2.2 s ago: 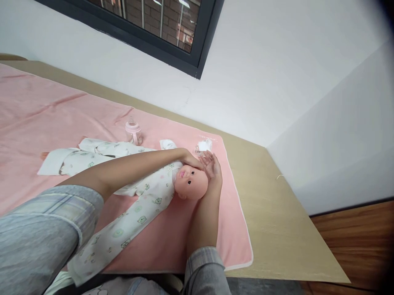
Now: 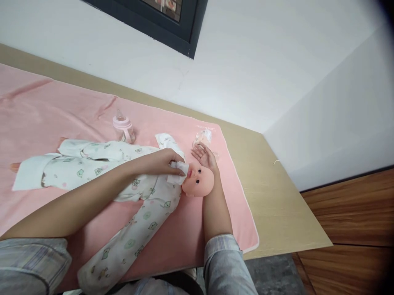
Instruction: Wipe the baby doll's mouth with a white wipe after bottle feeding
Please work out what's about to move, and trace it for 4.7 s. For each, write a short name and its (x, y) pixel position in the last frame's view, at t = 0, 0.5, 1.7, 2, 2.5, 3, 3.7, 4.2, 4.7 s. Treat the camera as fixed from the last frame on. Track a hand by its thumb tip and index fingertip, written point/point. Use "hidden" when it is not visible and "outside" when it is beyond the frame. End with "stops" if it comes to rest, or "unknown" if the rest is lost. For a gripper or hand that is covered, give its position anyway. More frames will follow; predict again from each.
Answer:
white wipe: (179, 171) (183, 176) (184, 170) (185, 168) (187, 166) (188, 166) (189, 171) (188, 169) (188, 172)
left hand: (184, 174)/(178, 175) (184, 175)/(179, 176) (180, 169)/(183, 172) (181, 168)/(186, 170) (178, 164)/(188, 168) (178, 166)/(187, 170) (181, 170)/(189, 176) (180, 167)/(189, 171) (184, 175)/(188, 178)

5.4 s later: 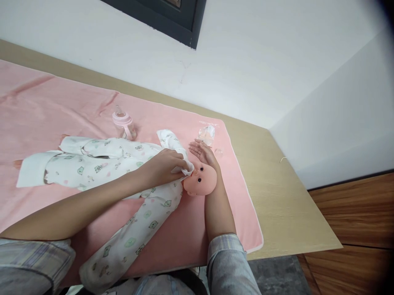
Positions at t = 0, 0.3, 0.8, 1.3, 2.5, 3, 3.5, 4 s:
white wipe: (188, 168) (188, 166) (189, 162) (191, 160) (191, 167) (179, 141) (174, 141) (202, 141)
left hand: (186, 171)/(188, 174) (185, 170)/(187, 173) (182, 166)/(179, 169) (180, 162)/(187, 165) (183, 167)/(188, 171) (173, 146)/(182, 147) (168, 141)/(170, 144) (159, 131)/(167, 126)
right hand: (199, 143)/(196, 141) (199, 143)/(196, 141) (200, 142)/(197, 141) (201, 142)/(197, 141) (200, 143)/(196, 140) (208, 141)/(203, 137) (177, 154)/(170, 152) (205, 139)/(202, 139)

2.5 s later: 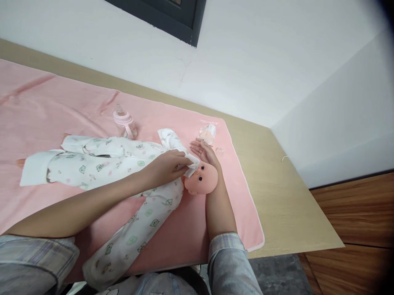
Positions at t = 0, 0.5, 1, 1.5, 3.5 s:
white wipe: (192, 166) (180, 140) (174, 139) (202, 140) (207, 135)
left hand: (184, 166)/(189, 170) (174, 145)/(183, 146) (168, 140)/(171, 143) (160, 130)/(167, 125) (125, 121)/(119, 118)
right hand: (201, 142)/(197, 139) (209, 139)/(204, 136) (177, 153)/(171, 151) (206, 138)/(203, 138) (218, 155)/(225, 144)

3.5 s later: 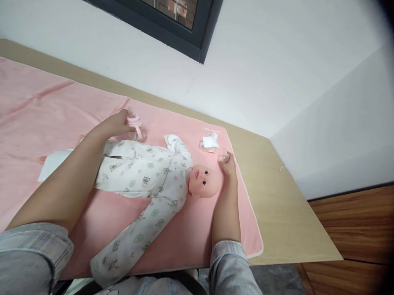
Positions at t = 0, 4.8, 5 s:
pink baby bottle: (136, 127) (228, 154) (228, 154)
clear bottle cap: (224, 158) (236, 147) (236, 147)
left hand: (138, 126)/(131, 123) (128, 267)/(127, 283) (159, 215)/(149, 238)
right hand: (219, 161)/(227, 152) (242, 161)/(239, 159) (242, 161)/(239, 159)

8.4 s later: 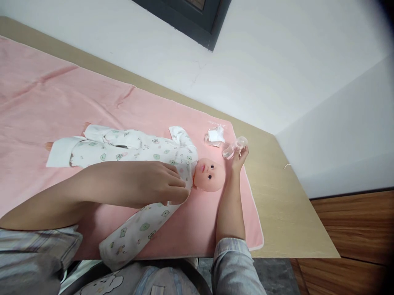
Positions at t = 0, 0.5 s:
left hand: (162, 188)/(164, 206) (155, 179)/(158, 188)

